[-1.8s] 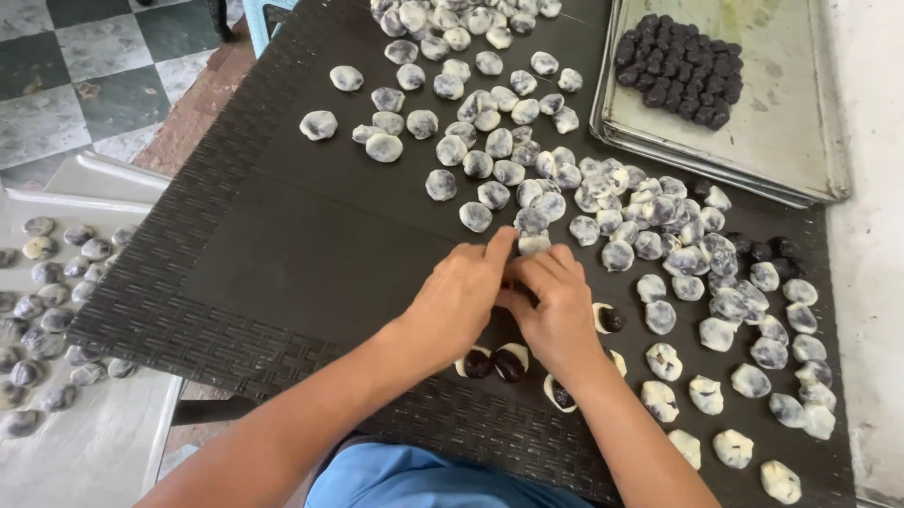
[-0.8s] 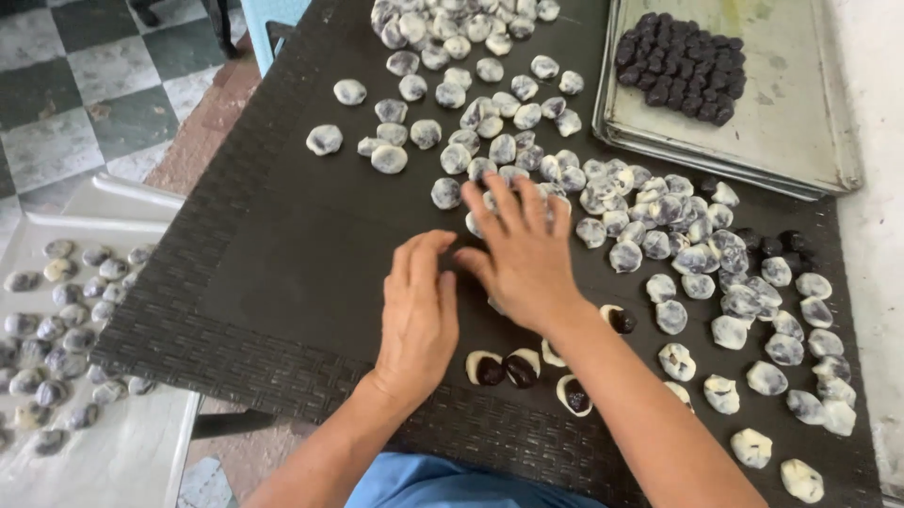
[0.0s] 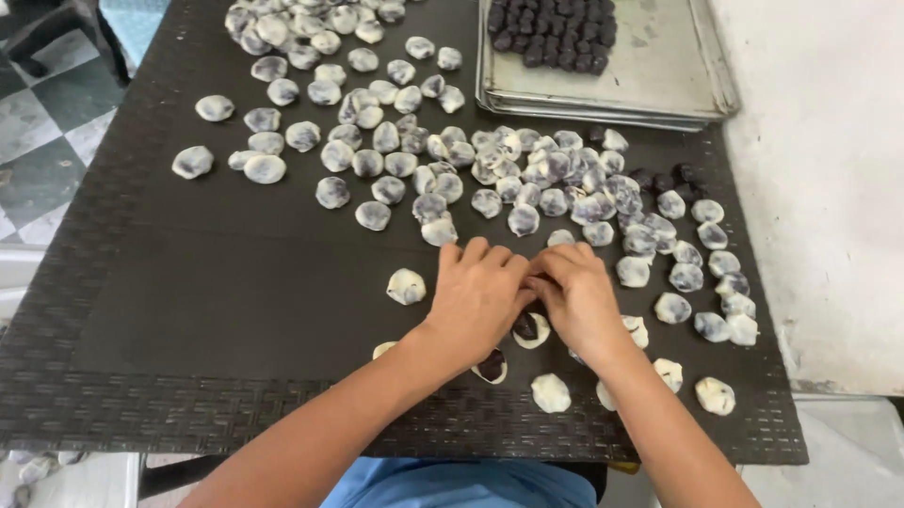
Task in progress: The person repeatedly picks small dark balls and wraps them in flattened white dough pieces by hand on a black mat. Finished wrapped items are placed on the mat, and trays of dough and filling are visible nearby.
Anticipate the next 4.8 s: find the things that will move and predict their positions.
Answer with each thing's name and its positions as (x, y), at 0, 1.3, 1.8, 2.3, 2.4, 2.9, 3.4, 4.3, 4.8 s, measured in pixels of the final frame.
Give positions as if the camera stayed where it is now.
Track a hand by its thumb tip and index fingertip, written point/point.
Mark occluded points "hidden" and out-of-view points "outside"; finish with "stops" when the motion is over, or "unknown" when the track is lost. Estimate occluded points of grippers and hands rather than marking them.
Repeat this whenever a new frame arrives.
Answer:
white dough piece with dark filling: (496, 297) (496, 297) (496, 297) (496, 297) (496, 297) (496, 297) (484, 292) (459, 280) (394, 293)
left hand: (530, 300)/(515, 280) (566, 249)/(558, 277) (556, 268)/(554, 269) (519, 283)/(511, 254) (523, 283)/(512, 266) (491, 263)/(505, 238) (490, 312)/(482, 297) (460, 278)/(461, 267) (366, 284)/(379, 282)
right hand: (522, 283)/(525, 275) (550, 270)/(554, 258) (548, 283)/(559, 273) (550, 287)/(551, 267) (538, 284)/(545, 279) (530, 218)/(529, 198) (495, 294)/(495, 288) (440, 311)/(450, 262) (363, 318)/(351, 282)

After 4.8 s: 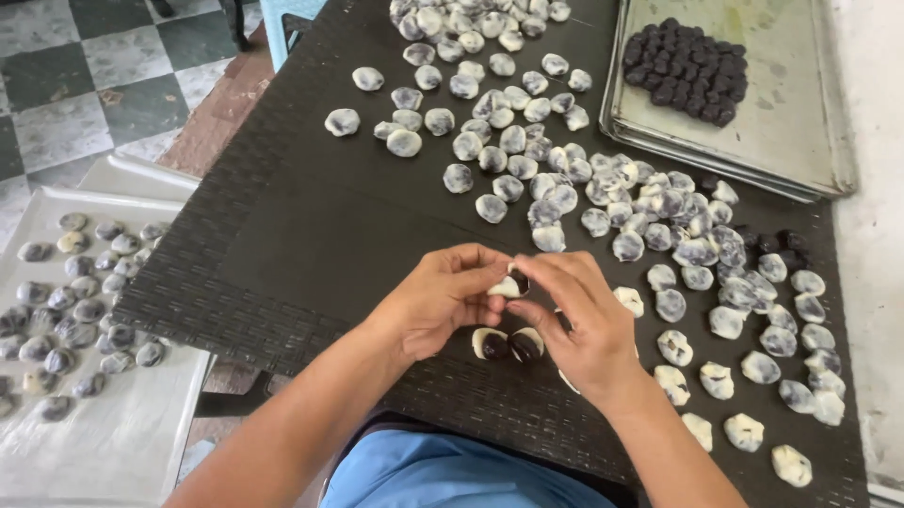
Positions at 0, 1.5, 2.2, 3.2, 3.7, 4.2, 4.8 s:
white dough piece with dark filling: (510, 284) (460, 282) hidden (510, 279) stops
white dough piece with dark filling: hidden hidden hidden (563, 332) (570, 327) (607, 313) hidden
left hand: (506, 268)/(510, 269) (450, 297)/(442, 272) (425, 298)/(428, 285) (562, 344)/(572, 297) (564, 340)/(569, 318) (618, 295)/(619, 288) (567, 313)/(611, 259)
right hand: (511, 297)/(516, 260) (472, 299)/(471, 291) (424, 225)/(423, 187) (583, 323)/(580, 327) (578, 340)/(582, 330) (629, 316)/(623, 299) (582, 308)/(597, 313)

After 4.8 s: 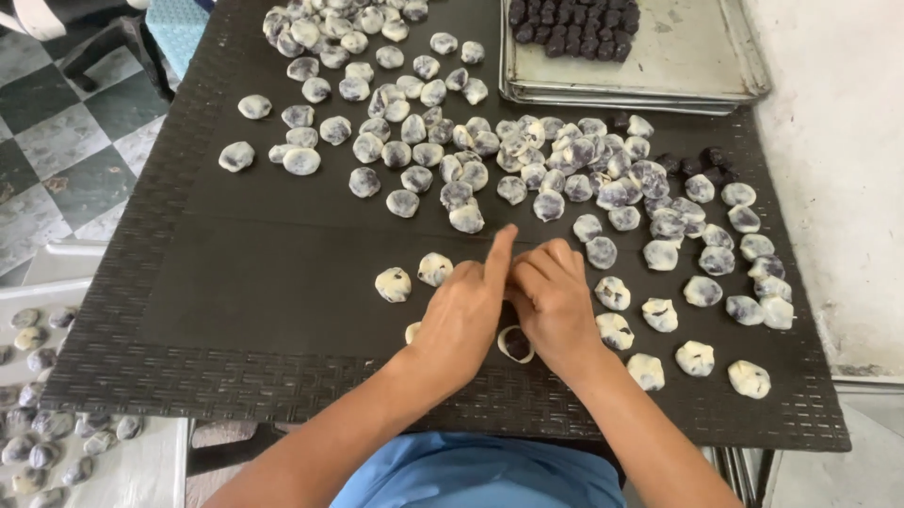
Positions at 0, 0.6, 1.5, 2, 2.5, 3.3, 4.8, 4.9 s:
white dough piece with dark filling: hidden hidden (561, 315) (568, 318) (595, 305) hidden (573, 307) (571, 306)
left hand: (482, 289)/(503, 226) (486, 292)/(492, 280) (553, 320)/(552, 308) (556, 324)/(549, 308) (591, 296)/(586, 297) (557, 321)/(594, 232) (540, 296)/(549, 278) (540, 297)/(551, 281)
right hand: (495, 280)/(510, 281) (497, 284)/(500, 288) (567, 301)/(568, 296) (566, 329)/(566, 304) (586, 321)/(604, 292) (566, 322)/(581, 290) (582, 304)/(569, 300) (574, 308)/(568, 302)

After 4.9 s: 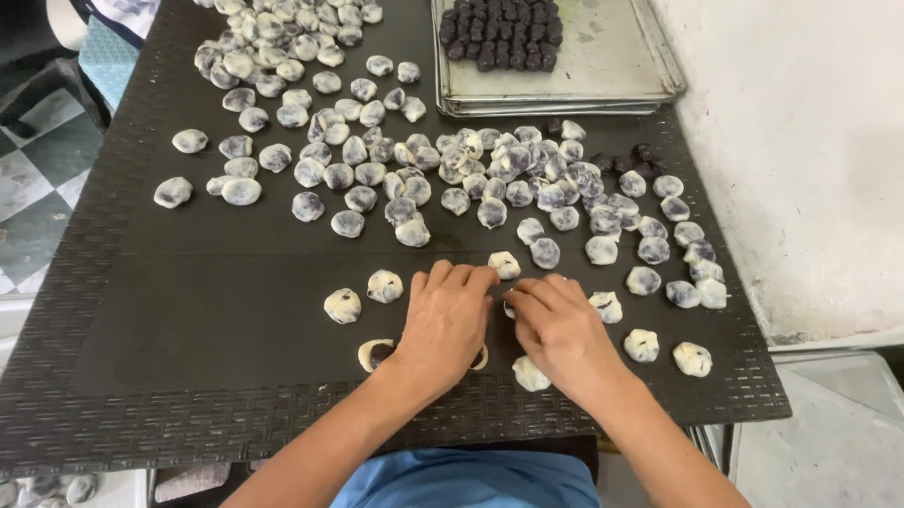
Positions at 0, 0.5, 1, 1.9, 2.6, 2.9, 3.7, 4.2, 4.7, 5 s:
left hand: (482, 302)/(491, 285) (491, 302)/(501, 290) (505, 308)/(502, 294) (502, 330)/(510, 289) (502, 312)/(498, 302) (498, 306)/(495, 300) (435, 294)/(447, 281) (484, 310)/(485, 294) (495, 329)/(495, 320) (496, 315)/(496, 314)
right hand: (514, 309)/(508, 304) (509, 299)/(519, 294) (536, 301)/(530, 283) (536, 318)/(529, 293) (514, 300)/(511, 300) (517, 313)/(521, 312) (500, 296)/(495, 291) (506, 316)/(519, 311) (502, 333)/(508, 312) (502, 310)/(506, 311)

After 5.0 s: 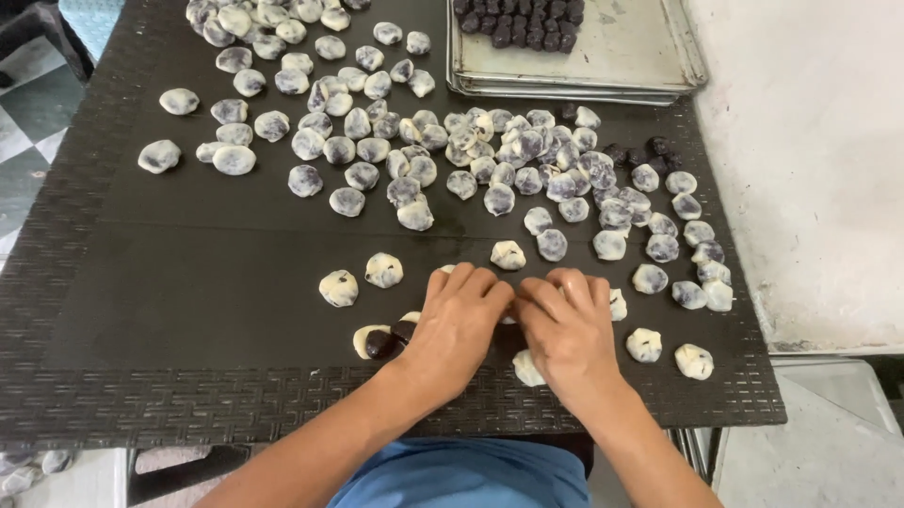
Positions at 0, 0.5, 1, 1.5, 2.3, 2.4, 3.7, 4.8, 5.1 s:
white dough piece with dark filling: hidden hidden (475, 348) (477, 349) (481, 350) (479, 357) (466, 368) stops
white dough piece with dark filling: (405, 327) (405, 327) (405, 327) (405, 327) (405, 327) (405, 327) (405, 327) (410, 345) (427, 329)
left hand: (502, 308)/(502, 306) (495, 303)/(495, 315) (471, 354)/(469, 334) (441, 348)/(444, 351) (495, 369)/(505, 345) (475, 353)/(491, 337) (407, 385)/(436, 340) (366, 336)/(392, 319) (424, 330)/(423, 356)
right hand: (510, 303)/(514, 304) (517, 314)/(516, 314) (495, 251)/(484, 252) (467, 377)/(455, 358) (482, 379)/(482, 362) (489, 373)/(483, 355) (456, 335)/(471, 315) (419, 352)/(417, 346) (406, 369)/(420, 316)

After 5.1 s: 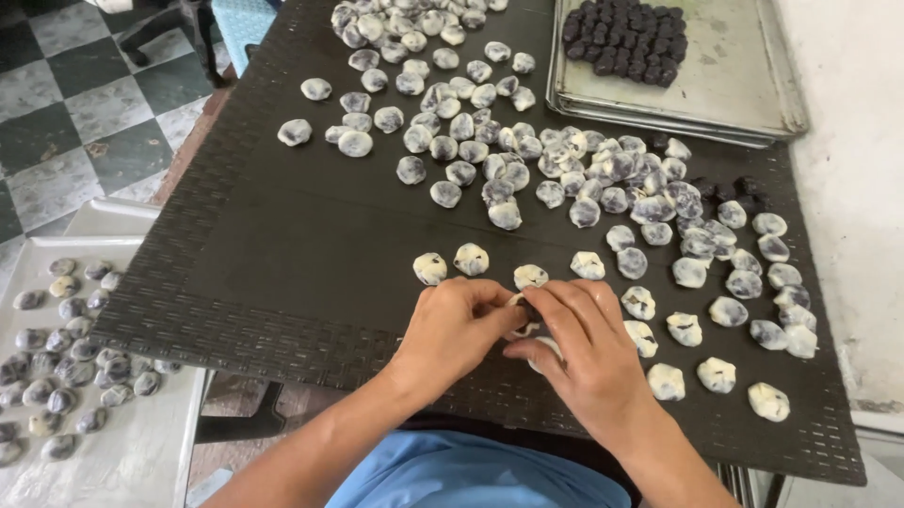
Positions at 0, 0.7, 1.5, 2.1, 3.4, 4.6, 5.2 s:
white dough piece with dark filling: (521, 310) (529, 327) (503, 315) hidden hidden hidden hidden
white dough piece with dark filling: (453, 322) (453, 322) (453, 322) (453, 322) (445, 330) (435, 331) (428, 332)
left hand: (519, 311)/(514, 334) (527, 308)/(534, 317) (499, 320)/(496, 315) (422, 315)/(434, 285) (445, 332)/(450, 337) (427, 333)/(418, 314) (411, 347)/(408, 303)
right hand: (504, 340)/(527, 293) (543, 331)/(540, 327) (503, 325)/(514, 325) (457, 264)/(459, 214) (431, 353)/(438, 311) (449, 342)/(445, 317) (435, 331)/(431, 324)

